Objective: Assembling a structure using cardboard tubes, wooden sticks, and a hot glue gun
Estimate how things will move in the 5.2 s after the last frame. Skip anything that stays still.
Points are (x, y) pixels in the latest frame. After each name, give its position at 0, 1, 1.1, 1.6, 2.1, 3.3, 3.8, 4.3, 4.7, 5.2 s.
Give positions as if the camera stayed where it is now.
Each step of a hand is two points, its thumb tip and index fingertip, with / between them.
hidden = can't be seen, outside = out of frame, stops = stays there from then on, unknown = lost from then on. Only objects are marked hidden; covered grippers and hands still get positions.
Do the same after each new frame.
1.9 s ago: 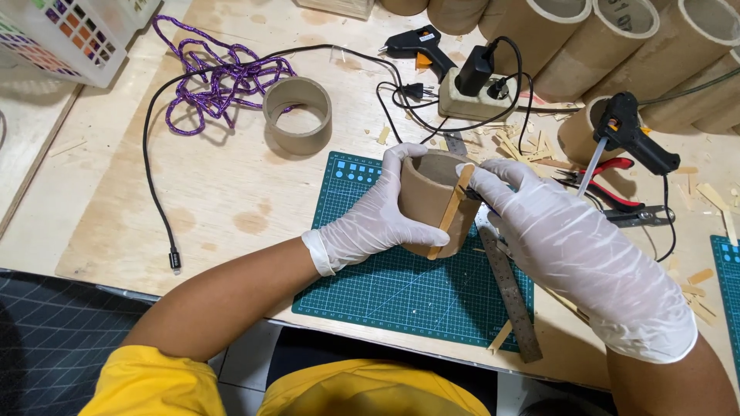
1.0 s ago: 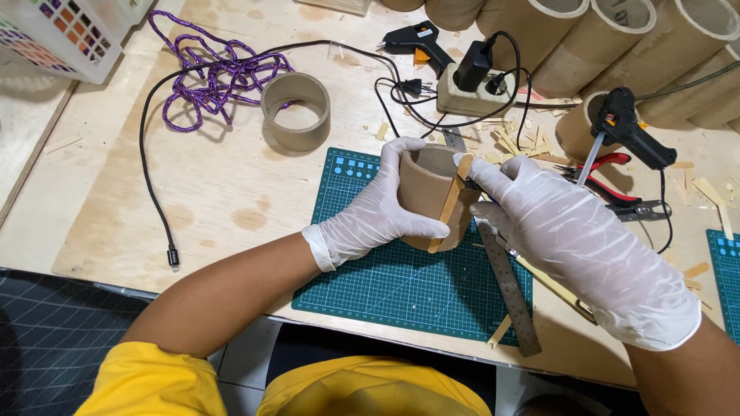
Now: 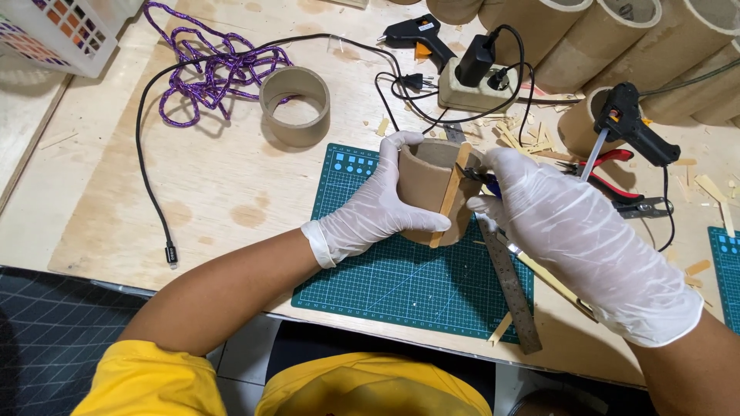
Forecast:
blue-handled cutters: (488, 181) (474, 175) (475, 175) (475, 178) (496, 187) (518, 193) (533, 187) (542, 180) (520, 199) (508, 197)
right hand: (475, 203)/(490, 166) (493, 178)/(506, 185) (494, 180)/(508, 191) (493, 192)/(500, 193) (491, 204)/(494, 171) (518, 210)/(489, 160) (523, 209)/(503, 160) (539, 218)/(524, 160) (519, 225)/(495, 174) (504, 221)/(488, 170)

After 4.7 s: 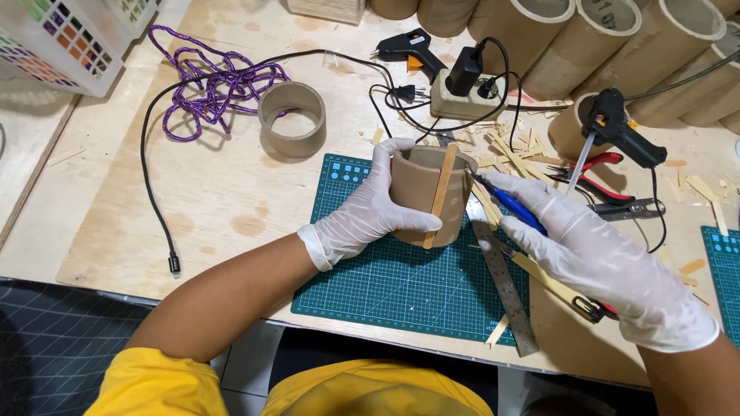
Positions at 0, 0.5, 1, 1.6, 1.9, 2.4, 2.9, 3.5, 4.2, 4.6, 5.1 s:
blue-handled cutters: (506, 201) (495, 200) (490, 197) (488, 189) (487, 191) (488, 189) (485, 190) (487, 192) (489, 192) (486, 191) (485, 188)
right hand: (506, 226)/(482, 177) (492, 223)/(475, 174) (486, 221)/(470, 169) (498, 220)/(480, 164) (488, 212)/(478, 173) (507, 217)/(491, 185) (486, 203)/(487, 180) (521, 205)/(503, 191) (486, 217)/(488, 181) (500, 209)/(500, 189) (492, 204)/(501, 185)

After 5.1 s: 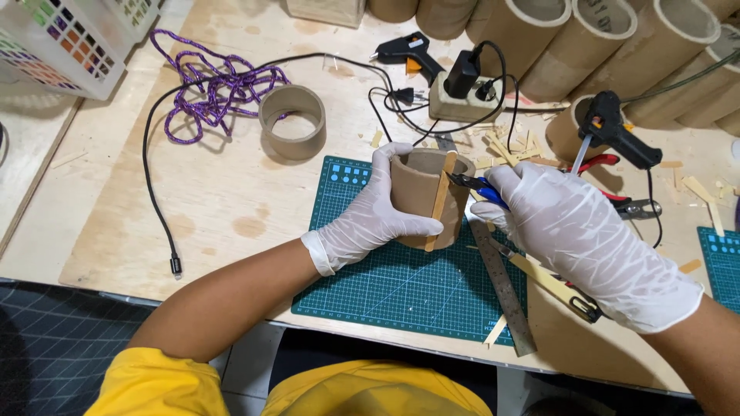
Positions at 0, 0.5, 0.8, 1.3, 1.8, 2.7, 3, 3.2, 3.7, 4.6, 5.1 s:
right hand: (491, 206)/(500, 187) (505, 203)/(473, 162) (502, 209)/(521, 196) (502, 206)/(517, 199) (475, 221)/(497, 181) (484, 217)/(502, 199) (482, 214)/(502, 202) (483, 210)/(496, 205) (483, 218)/(501, 210) (474, 219)/(494, 186) (472, 214)/(480, 179)

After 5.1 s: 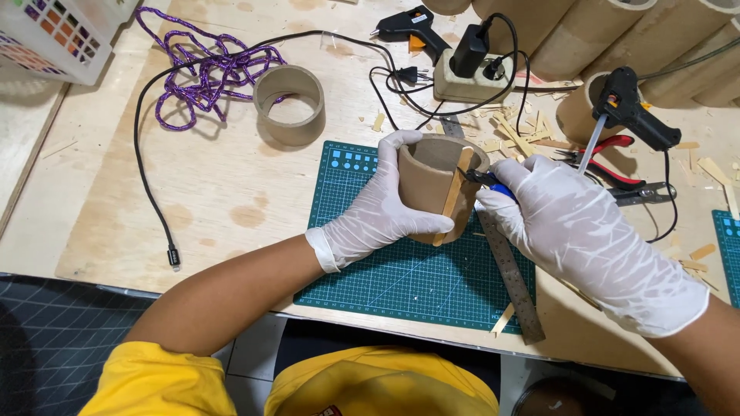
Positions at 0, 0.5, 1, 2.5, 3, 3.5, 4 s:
short cardboard tube: (439, 188) (440, 188) (442, 190) (431, 166) (440, 162) stops
flat wooden craft stick: (452, 195) (450, 207) (451, 209) (434, 189) (434, 191) (416, 156) (449, 168)
blue-handled cutters: (495, 184) (497, 182) (523, 175) (496, 218) (498, 218) (509, 215) (509, 215)
black hot glue gun with long glue stick: (629, 106) (629, 106) (629, 106) (629, 106) (629, 106) (625, 102) (651, 122)
left hand: (451, 227)/(422, 140) (451, 228)/(421, 140) (453, 231)/(425, 141) (444, 213)/(415, 115) (443, 209)/(443, 145) (428, 168)/(438, 158) (442, 212)/(456, 199)
right hand: (481, 200)/(490, 163) (472, 194)/(516, 189) (480, 194)/(491, 165) (485, 234)/(492, 195) (500, 228)/(498, 198) (631, 137)/(658, 94) (632, 159)/(619, 161)

